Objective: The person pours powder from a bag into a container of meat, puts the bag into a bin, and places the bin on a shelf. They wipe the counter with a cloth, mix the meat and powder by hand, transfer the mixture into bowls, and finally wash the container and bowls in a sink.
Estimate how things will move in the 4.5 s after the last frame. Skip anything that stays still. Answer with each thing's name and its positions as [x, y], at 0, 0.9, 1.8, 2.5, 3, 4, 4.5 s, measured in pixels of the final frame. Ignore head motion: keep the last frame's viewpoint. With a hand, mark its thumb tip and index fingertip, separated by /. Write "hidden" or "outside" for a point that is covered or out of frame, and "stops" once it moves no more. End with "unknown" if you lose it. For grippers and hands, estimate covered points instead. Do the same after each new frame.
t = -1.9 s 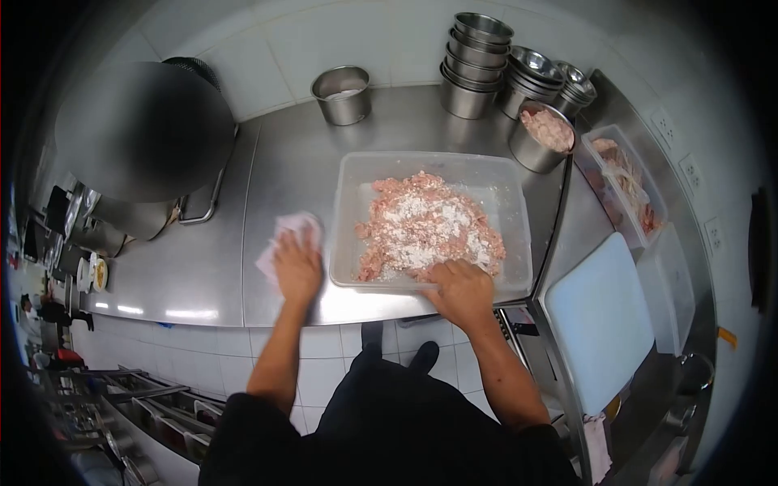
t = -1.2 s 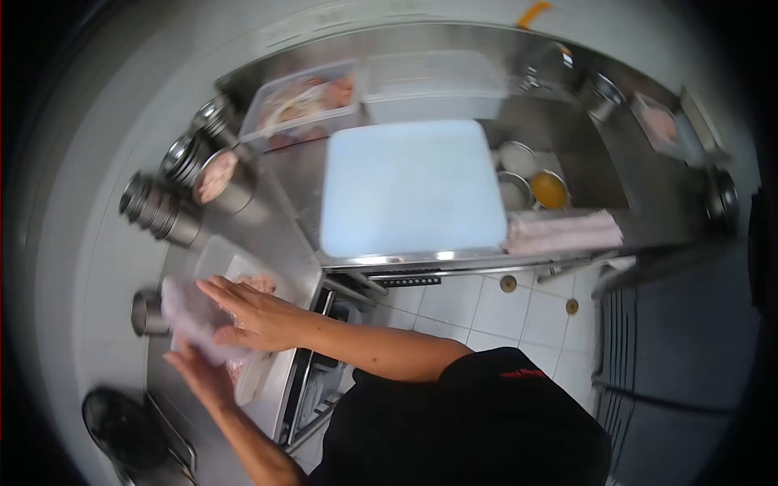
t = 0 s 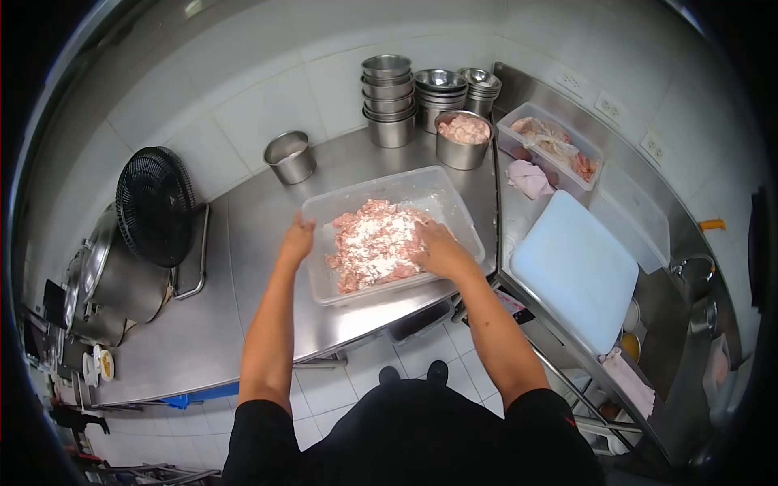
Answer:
clear plastic mixing tub: [391, 234] [375, 227] [381, 233] [380, 234] [384, 233] [381, 228] [387, 228]
minced meat mixture: [381, 243] [383, 250] [398, 254] [406, 241] [404, 237] [402, 242] [392, 244]
left hand: [308, 219]/[292, 207] [318, 207]/[309, 189] [328, 207]/[322, 189] stops
right hand: [417, 259]/[421, 226] [379, 232]/[378, 211] [346, 252]/[358, 234] [387, 261]/[359, 230] [426, 279]/[410, 263] [441, 261]/[418, 227] [414, 248]/[410, 228]

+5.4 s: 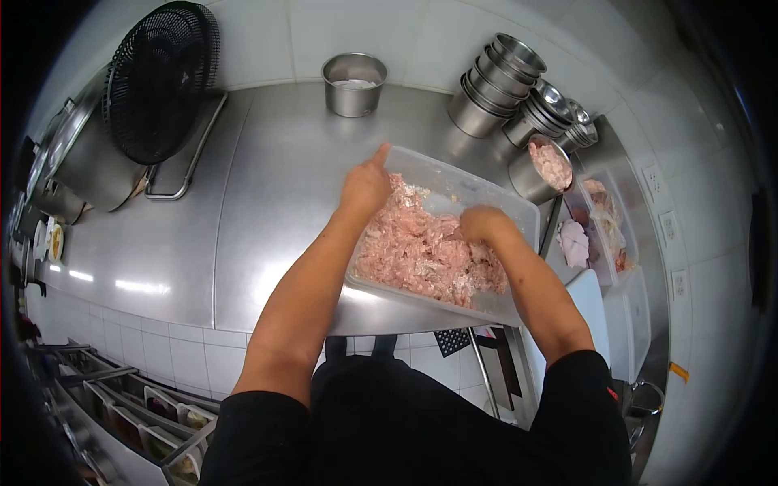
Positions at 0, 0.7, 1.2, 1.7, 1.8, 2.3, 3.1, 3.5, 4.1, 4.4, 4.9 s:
minced meat mixture: [425, 245] [427, 253] [450, 252] [449, 236] [442, 234] [440, 245] [427, 235] [418, 239] [413, 241] [403, 248] [440, 245]
right hand: [454, 241]/[456, 218] [442, 215]/[439, 207] [408, 282]/[406, 260] [458, 244]/[447, 200] [442, 228]/[435, 192] [491, 288]/[488, 251] [488, 228]/[486, 215] [450, 257]/[449, 233] [461, 256]/[465, 240] [390, 206]/[394, 201] [441, 241]/[431, 223]

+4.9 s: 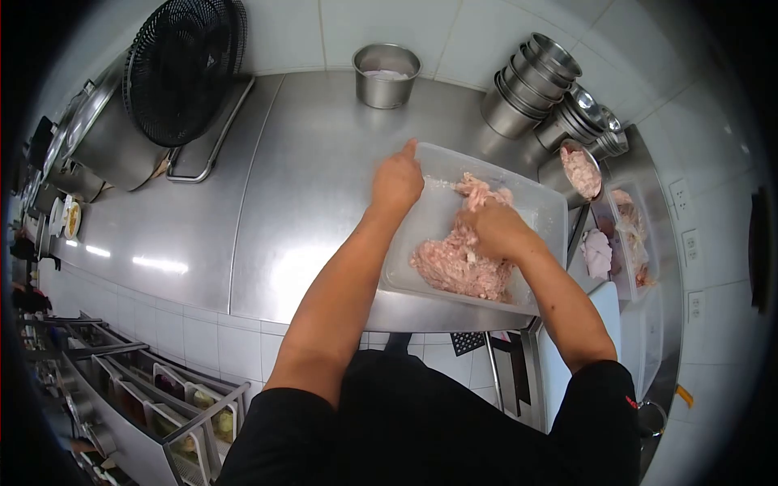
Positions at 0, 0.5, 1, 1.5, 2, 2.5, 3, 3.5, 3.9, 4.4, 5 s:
minced meat mixture: [466, 247] [469, 231] [513, 232] [488, 230] [486, 239] [480, 235] [473, 238] [463, 233] [492, 241] [508, 247] [436, 234]
right hand: [467, 242]/[458, 223] [418, 267]/[413, 251] [527, 281]/[515, 244] [449, 238]/[450, 215] [504, 237]/[510, 215] [451, 258]/[453, 233] [481, 209]/[476, 201] [443, 175]/[459, 179] [437, 257]/[436, 240] [524, 281]/[535, 235] [442, 241]/[436, 202]

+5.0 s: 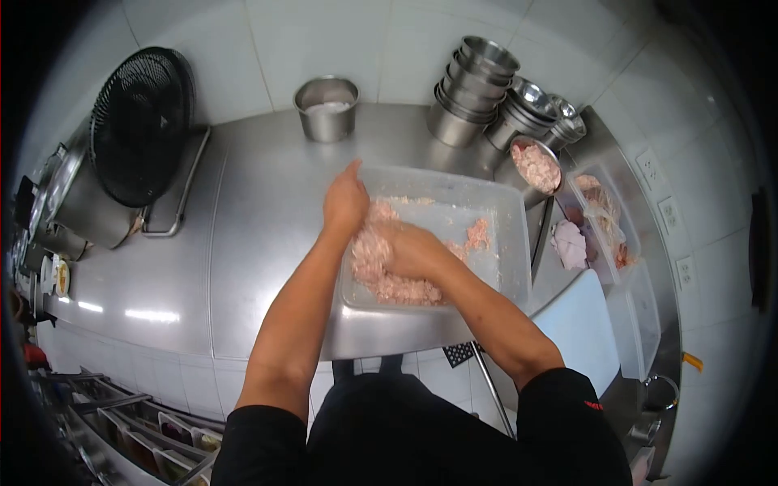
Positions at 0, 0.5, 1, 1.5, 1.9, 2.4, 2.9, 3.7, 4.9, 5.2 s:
clear plastic mixing tub: [434, 239] [437, 240] [429, 247] [455, 247] [481, 248] [470, 249] [460, 252] [453, 249] [388, 245] [385, 248]
minced meat mixture: [391, 258] [417, 249] [409, 257] stops
stack of steel pots: [475, 84] [475, 84] [475, 84] [475, 84] [475, 82] [431, 103] [460, 15] [476, 90] stops
wide steel pot: [453, 126] [453, 126] [453, 126] [453, 126] [470, 130] [482, 150] [456, 139] [388, 135] [522, 252] [522, 252]
left hand: [358, 183]/[356, 162] [358, 181]/[360, 160] [358, 182]/[360, 158] [460, 87]/[429, 69] [494, 63]/[468, 65] [427, 103]/[430, 101] [462, 15]/[458, 14] [379, 121]/[354, 117] [509, 231]/[499, 201] [321, 276]/[265, 254]
right hand: [395, 264]/[386, 227] [437, 266]/[443, 218] [454, 252]/[463, 217] [490, 262]/[489, 253] [494, 265]/[492, 260] [494, 259]/[488, 252] [496, 258]/[493, 254] [492, 257]/[490, 253] [407, 291]/[411, 282] [401, 296]/[396, 288]

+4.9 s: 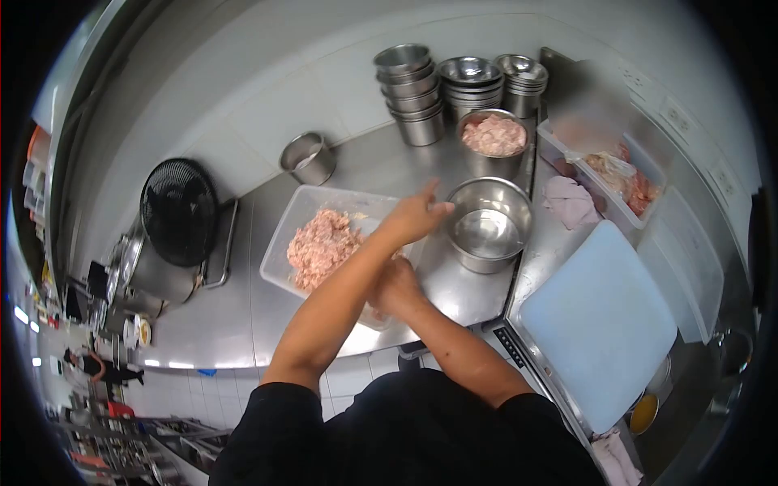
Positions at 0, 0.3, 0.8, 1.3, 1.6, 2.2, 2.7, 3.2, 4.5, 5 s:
clear plastic mixing tub: [344, 253] [340, 256] [336, 257] [321, 263] [321, 257] [336, 259] [332, 255] [332, 271] [334, 81] [480, 69]
minced meat mixture: [325, 248] [325, 248] [310, 262] [323, 259] [320, 266] [316, 285] [338, 290] [349, 305] [340, 171] [481, 164]
left hand: [441, 209]/[430, 185] [283, 282]/[250, 275] [294, 278]/[303, 277] [290, 278]/[286, 263] [278, 258]/[285, 252] [278, 261]/[288, 256] [297, 275]/[313, 274] [295, 296]/[301, 284] [284, 151]/[259, 114] [436, 98]/[383, 43]
right hand: [371, 288]/[376, 279] [362, 292]/[360, 286] [349, 250]/[345, 243] [311, 219]/[324, 205] [295, 241]/[302, 237] [348, 296]/[343, 281] [359, 280]/[361, 265] [353, 293]/[358, 250] [387, 175]/[410, 98] [483, 214]/[529, 156]

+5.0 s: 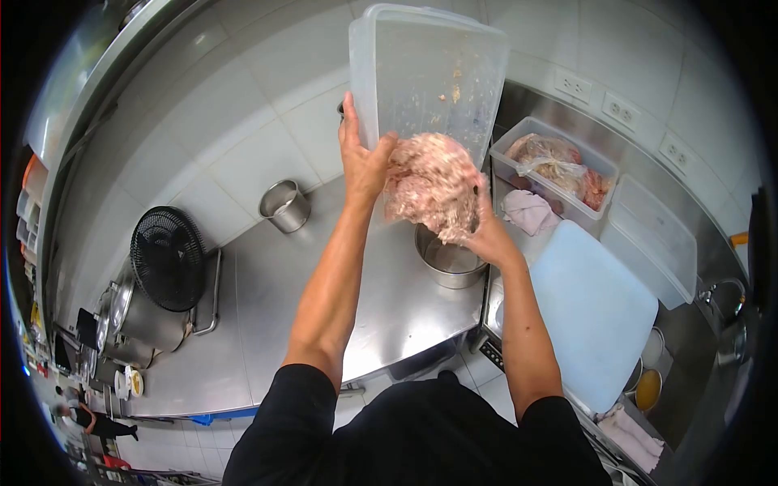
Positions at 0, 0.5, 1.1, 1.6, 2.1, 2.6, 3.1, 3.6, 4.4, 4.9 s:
clear plastic mixing tub: [425, 107] [441, 113] [353, 112] [298, 201] [341, 141] [353, 145] [320, 159] [295, 273] [313, 282] [314, 282]
minced meat mixture: [433, 185] [451, 215] [446, 227] [448, 238] [426, 240] [426, 240] [426, 240] [446, 232] stops
left hand: [392, 137]/[346, 95] [404, 152]/[369, 102] [325, 155]/[285, 132] [271, 242]/[270, 234] [301, 184]/[288, 172] [321, 178]/[294, 162] [295, 201]/[265, 189] [255, 299]/[263, 301] [275, 308]/[276, 309] [274, 308]/[280, 308]
right hand: [444, 230]/[478, 174] [469, 239]/[459, 210] [453, 232]/[447, 229] [456, 226]/[455, 223] [348, 228]/[340, 223] [387, 134]/[389, 125] [412, 198]/[408, 190] [470, 236]/[461, 235] [479, 226]/[475, 222] [481, 233]/[477, 231]

